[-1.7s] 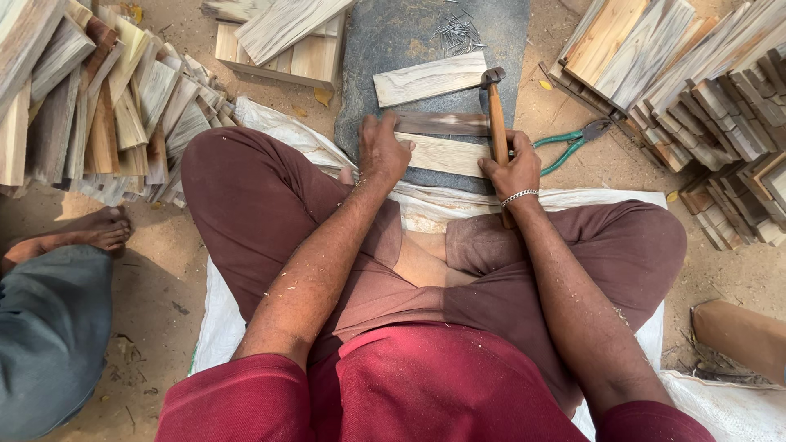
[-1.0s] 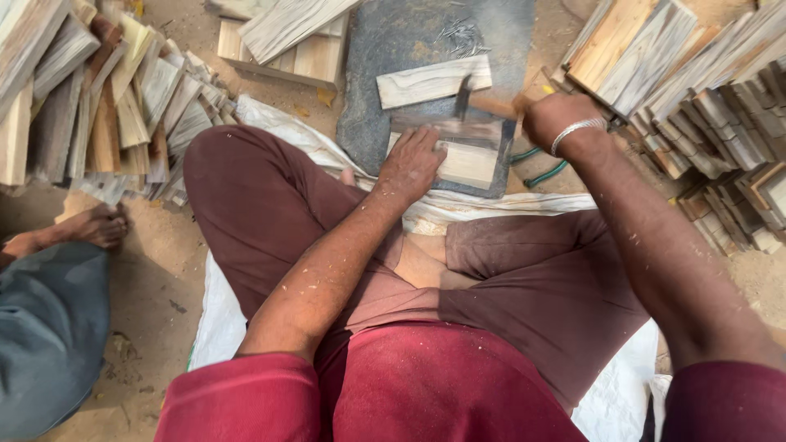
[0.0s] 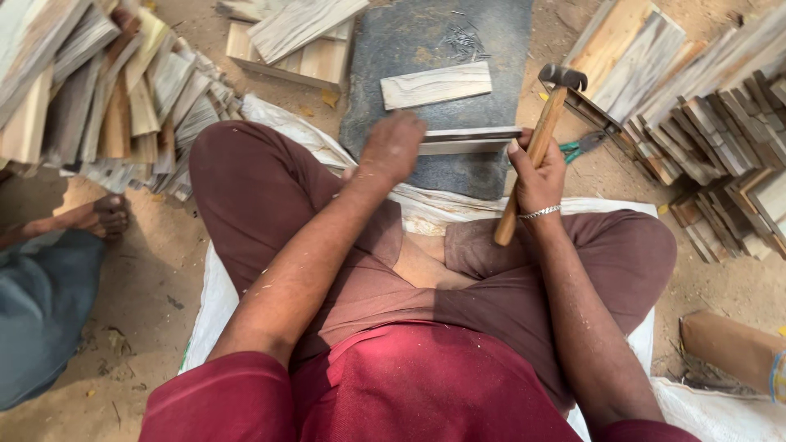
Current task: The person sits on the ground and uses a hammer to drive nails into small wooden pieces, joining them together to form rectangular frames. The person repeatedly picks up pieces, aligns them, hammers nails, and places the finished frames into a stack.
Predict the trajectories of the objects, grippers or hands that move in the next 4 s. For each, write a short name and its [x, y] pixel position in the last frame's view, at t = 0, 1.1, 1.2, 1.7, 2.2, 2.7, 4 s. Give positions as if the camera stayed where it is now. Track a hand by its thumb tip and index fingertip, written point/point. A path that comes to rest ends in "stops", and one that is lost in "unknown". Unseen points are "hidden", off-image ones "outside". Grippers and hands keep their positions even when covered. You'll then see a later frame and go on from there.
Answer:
claw hammer with wooden handle: [540, 141] [562, 146] [582, 167] [540, 176] [508, 174] [595, 167] [527, 162]
cream wooden plank: [461, 147] [458, 151] [461, 146] [464, 153] [462, 147] [506, 119] [465, 143]
dark brown wooden strip: [464, 135] [463, 140] [466, 134] [466, 144] [465, 137] [508, 104] [466, 135]
left hand: [408, 141]/[415, 131] [413, 147]/[426, 133] [415, 149]/[427, 136] [444, 144]/[448, 137] [441, 152]/[450, 137] [481, 112]/[473, 79] [415, 139]/[425, 131]
right hand: [513, 144]/[520, 140] [534, 189]/[577, 146] [538, 198]/[578, 158] [522, 201]/[558, 160] [506, 212]/[523, 167] [562, 201]/[620, 155] [520, 194]/[552, 152]

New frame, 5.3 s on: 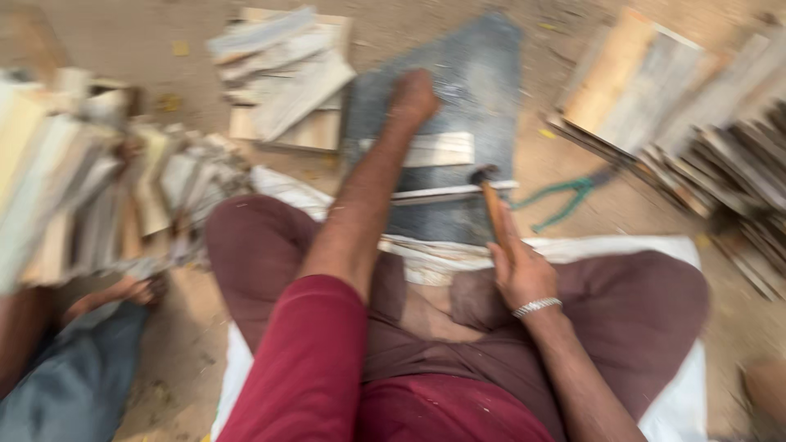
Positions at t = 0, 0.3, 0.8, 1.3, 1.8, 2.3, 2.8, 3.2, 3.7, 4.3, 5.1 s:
claw hammer with wooden handle: [495, 215] [500, 221] [491, 206] [488, 207] [486, 208] [486, 217] [506, 230] [474, 217] [487, 207] [481, 211] [495, 171]
left hand: [432, 102]/[425, 90] [432, 88]/[437, 77] [436, 167]/[435, 166] [442, 175]/[440, 175] [441, 175]/[440, 175] [443, 180]/[442, 178] [442, 183]/[439, 183] [443, 182]/[440, 180] [439, 186]/[434, 166] [439, 189]/[431, 172] [427, 219]/[428, 173]
right hand: [489, 249]/[505, 204] [494, 254]/[511, 208] [485, 236]/[501, 191] [481, 237]/[497, 191] [479, 236]/[494, 192] [489, 253]/[503, 209] [490, 253]/[512, 215] [490, 252]/[496, 211] [500, 256]/[502, 213] [492, 234]/[498, 191] [480, 192]/[491, 183]

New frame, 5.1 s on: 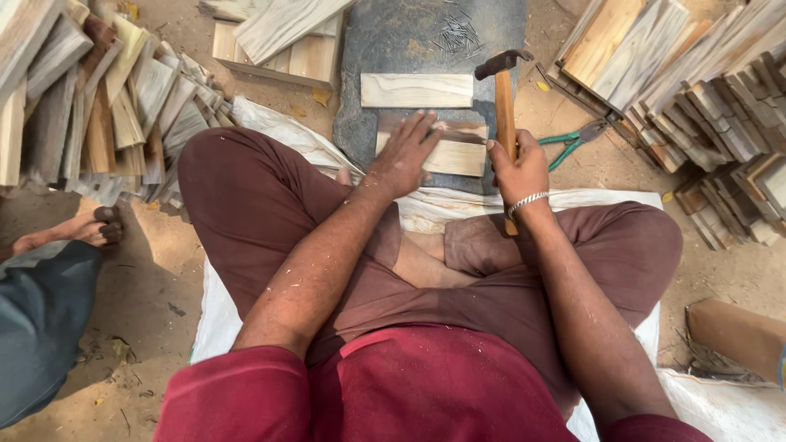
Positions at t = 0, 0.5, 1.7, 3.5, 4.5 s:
claw hammer with wooden handle: [506, 125] [494, 121] [499, 115] [674, 180] [546, 199]
cream wooden plank: [442, 157] [434, 167] [443, 168] [452, 151] [460, 142]
whitish grey-grained wooden plank: [416, 91] [434, 103] [437, 103] [456, 134] [464, 118]
left hand: [429, 175]/[435, 126] [405, 130]/[392, 100] [435, 184]/[429, 120] [397, 142]/[408, 138] [412, 121]/[424, 113]
right hand: [490, 146]/[500, 139] [474, 140]/[493, 124] [482, 137]/[499, 131] [618, 210]/[650, 180] [529, 218]/[525, 215]

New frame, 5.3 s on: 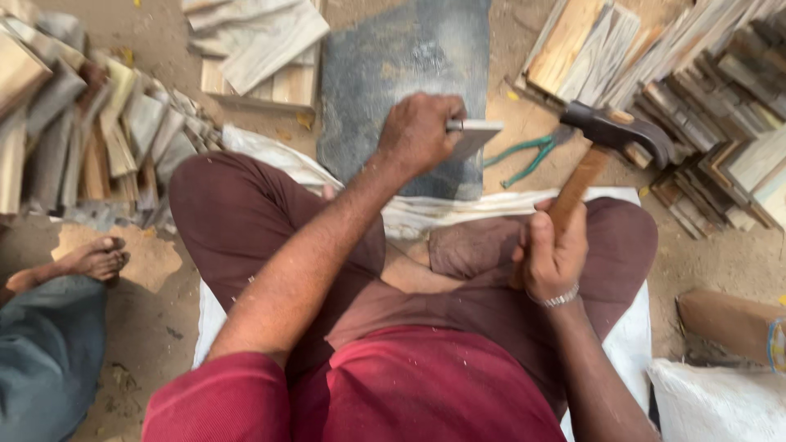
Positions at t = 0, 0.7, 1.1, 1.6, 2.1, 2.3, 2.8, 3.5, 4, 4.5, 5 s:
claw hammer with wooden handle: [575, 190] [506, 226] [469, 233] [467, 246] stops
cream wooden plank: [467, 147] [604, 64] stops
dark brown wooden strip: [472, 138] [581, 57] stops
whitish grey-grained wooden plank: [475, 126] [558, 49] stops
wide pale grained wooden plank: [274, 47] [274, 47] [291, 51] [291, 55] [288, 62] [286, 59] [368, 87] [416, 162] [411, 160] [415, 151] [416, 154]
narrow pale plank with dark edge: hidden [254, 20] [254, 20] [254, 20] [253, 27] [250, 25] [331, 47] [409, 132] [407, 131] [417, 129] [417, 129]
pale plank with orange streak: hidden outside outside outside [243, 8] [240, 4] [328, 22] [406, 110] [401, 109] [408, 109] [408, 109]
left hand: [458, 137]/[456, 126] [506, 107]/[502, 93] [298, 87]/[265, 49] [256, 87]/[213, 51] [272, 87]/[193, 14] [272, 79]/[193, 21] [345, 107]/[280, 28] [399, 182]/[364, 111] [398, 181]/[365, 108] [378, 164]/[362, 142] [397, 101]/[395, 96]
right hand: [542, 215]/[541, 208] [491, 234]/[489, 238] [460, 242]/[470, 204] [316, 62]/[325, 22] [293, 37]/outside [288, 37]/outside [389, 75]/[388, 24] [439, 159]/[456, 116] [439, 156]/[453, 119] [455, 156]/[469, 129] [452, 166]/[466, 139]

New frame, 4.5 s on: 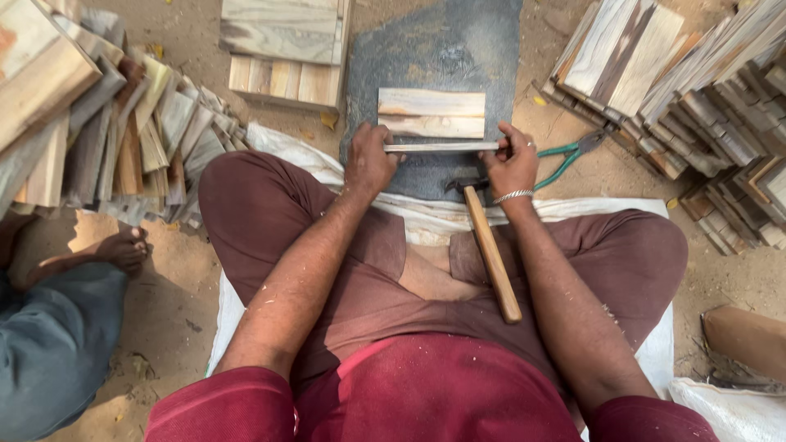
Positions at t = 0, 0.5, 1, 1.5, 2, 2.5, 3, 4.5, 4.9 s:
claw hammer with wooden handle: [490, 249] [490, 249] [490, 249] [490, 249] [490, 249] [528, 209] [475, 175] [479, 172] [476, 154]
left hand: [402, 160]/[388, 137] [425, 96]/[424, 91] [425, 84]/[435, 68] [422, 122]/[425, 117] [440, 137]/[438, 137] [441, 143]/[439, 141] [442, 142]/[440, 140] [437, 151]/[439, 120] [434, 149]/[433, 118]
right hand: [482, 154]/[499, 127] [479, 165]/[495, 137] [470, 152]/[496, 119] [473, 158]/[483, 135] [471, 205]/[498, 176] [503, 221]/[503, 201] [480, 196]/[491, 177] [492, 189]/[506, 191] [473, 175]/[492, 164]

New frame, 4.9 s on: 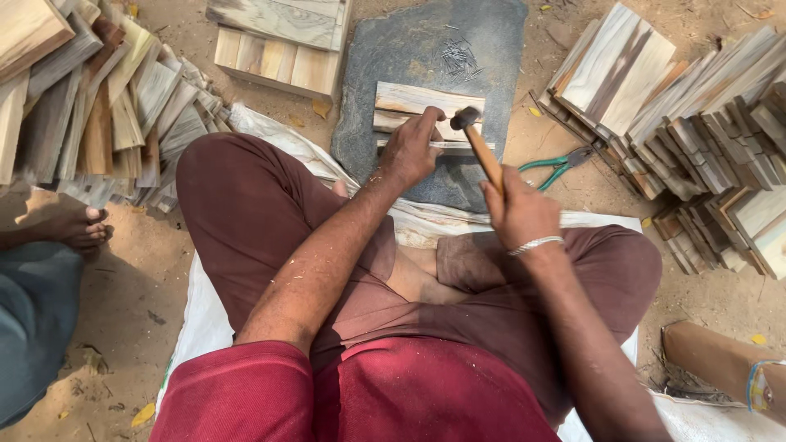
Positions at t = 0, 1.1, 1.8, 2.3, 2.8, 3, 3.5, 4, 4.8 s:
claw hammer with wooden handle: [486, 160] [485, 149] [480, 146] [485, 149] [555, 87] [499, 110] [510, 128] [532, 155] [498, 174]
wide pale grained wooden plank: [445, 147] [435, 153] [428, 169] [434, 171] [439, 174] [443, 168] [440, 177] [454, 141] [446, 144]
narrow pale plank with dark edge: [424, 124] [424, 124] [431, 136] [433, 139] [435, 140] [435, 136] [443, 147] [456, 135] [446, 137]
left hand: [438, 148]/[441, 117] [417, 159]/[409, 132] [397, 144]/[386, 117] [405, 145]/[383, 118] [422, 186]/[425, 145] [419, 177]/[425, 145] [420, 185]/[420, 127] [400, 141]/[409, 128] [405, 140]/[411, 131]
right hand: [482, 182]/[500, 171] [464, 161]/[486, 155] [462, 164]/[481, 148] [465, 165]/[484, 154] [536, 96]/[542, 102] [510, 112]/[517, 109] [496, 154]/[502, 146] [508, 149]/[519, 148] [490, 195]/[511, 194]

